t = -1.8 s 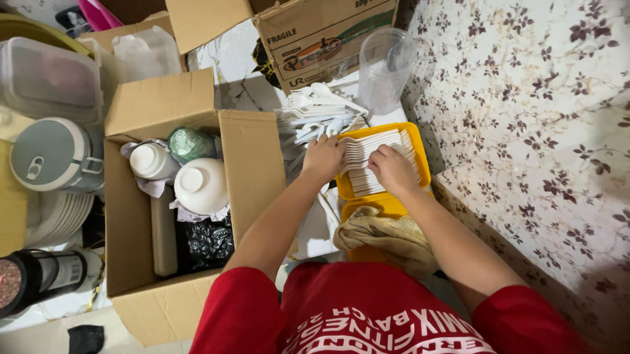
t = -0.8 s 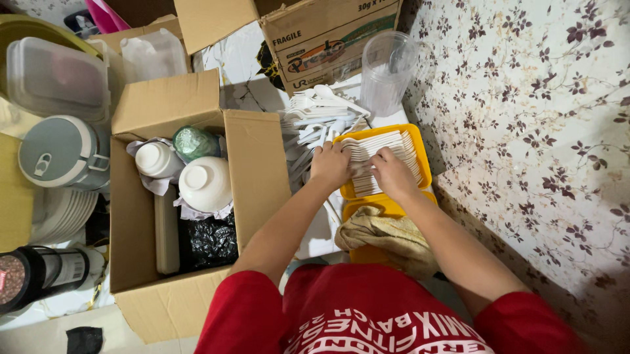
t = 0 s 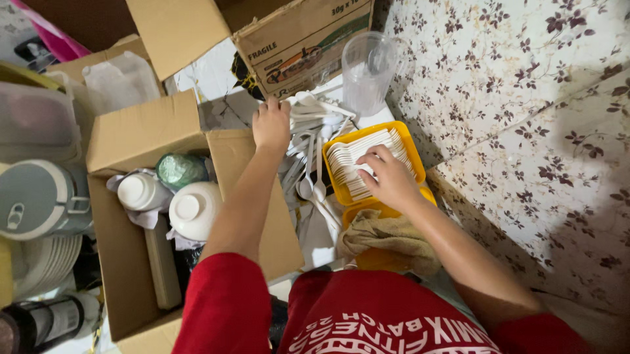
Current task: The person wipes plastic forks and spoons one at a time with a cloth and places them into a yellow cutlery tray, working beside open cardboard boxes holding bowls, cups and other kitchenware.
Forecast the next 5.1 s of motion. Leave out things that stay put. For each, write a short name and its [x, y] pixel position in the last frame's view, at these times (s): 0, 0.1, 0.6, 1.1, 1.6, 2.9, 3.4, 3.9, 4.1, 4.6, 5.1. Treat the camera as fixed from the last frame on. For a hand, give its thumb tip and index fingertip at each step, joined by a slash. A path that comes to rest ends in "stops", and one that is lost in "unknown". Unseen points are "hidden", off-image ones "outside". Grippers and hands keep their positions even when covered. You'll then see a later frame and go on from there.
beige wiping cloth: [389, 236] [389, 236] [389, 236] [394, 245] [396, 220] [384, 221] [387, 221] [391, 236] stops
small bunch of white plastic forks: [293, 102] [299, 101] [358, 180] [354, 186] hidden hidden [350, 177] [369, 201] [368, 200] [369, 179] [370, 168]
left hand: [281, 121]/[284, 108] [287, 115]/[291, 101] [370, 175]/[359, 161] [358, 187]/[363, 190] [396, 219]/[388, 202] [358, 224]/[364, 204] [307, 199]/[309, 193] [363, 213]/[362, 192] [360, 208]/[360, 187] [343, 163]/[356, 166] [343, 176]/[344, 160]
right hand: [360, 173]/[360, 164] [363, 174]/[363, 163] [369, 193]/[367, 190] [377, 235]/[379, 217] [393, 197]/[418, 166] [373, 234]/[383, 217] [375, 245]/[368, 209] [375, 210]/[372, 185] [378, 204]/[374, 197] [390, 186]/[383, 181] [390, 171]/[390, 167]

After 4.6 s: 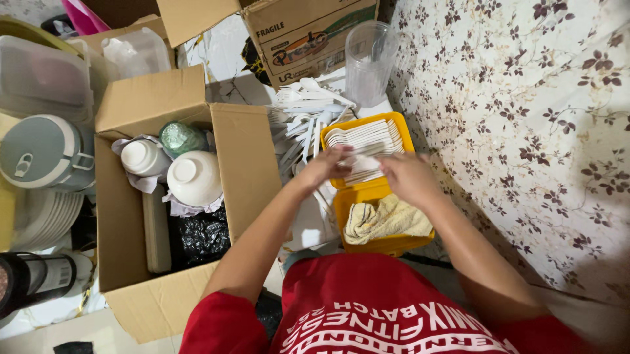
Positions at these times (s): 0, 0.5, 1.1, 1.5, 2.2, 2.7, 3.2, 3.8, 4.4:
small bunch of white plastic forks: [363, 163] [365, 154] [359, 148] [354, 147] hidden hidden hidden hidden hidden
left hand: [339, 146]/[351, 151] [338, 162]/[341, 147] [333, 148]/[332, 139] [336, 164]/[334, 146] [326, 155]/[326, 148] [333, 162]/[327, 146] [332, 155]/[336, 133] [338, 164]/[339, 138] [283, 113]/[287, 96]
right hand: [382, 170]/[376, 166] [384, 156]/[384, 153] [362, 162]/[362, 160] [355, 163]/[359, 155] [370, 164]/[375, 160] [369, 154]/[372, 153] [365, 156]/[358, 141] [366, 159]/[359, 141] [351, 151]/[337, 123]

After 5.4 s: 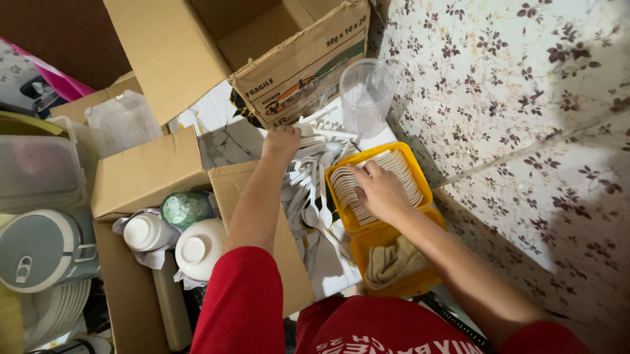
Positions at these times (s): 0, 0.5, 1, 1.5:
beige wiping cloth: [396, 262] [396, 262] [396, 262] [409, 264]
small bunch of white plastic forks: [309, 130] [319, 133] [376, 186] [352, 204]
left hand: [292, 144]/[294, 133] [298, 136]/[300, 127] [356, 190]/[372, 164] [363, 211]/[367, 212]
right hand: [358, 189]/[350, 165] [363, 181]/[362, 161] [373, 206]/[367, 206] [395, 263]/[391, 224]

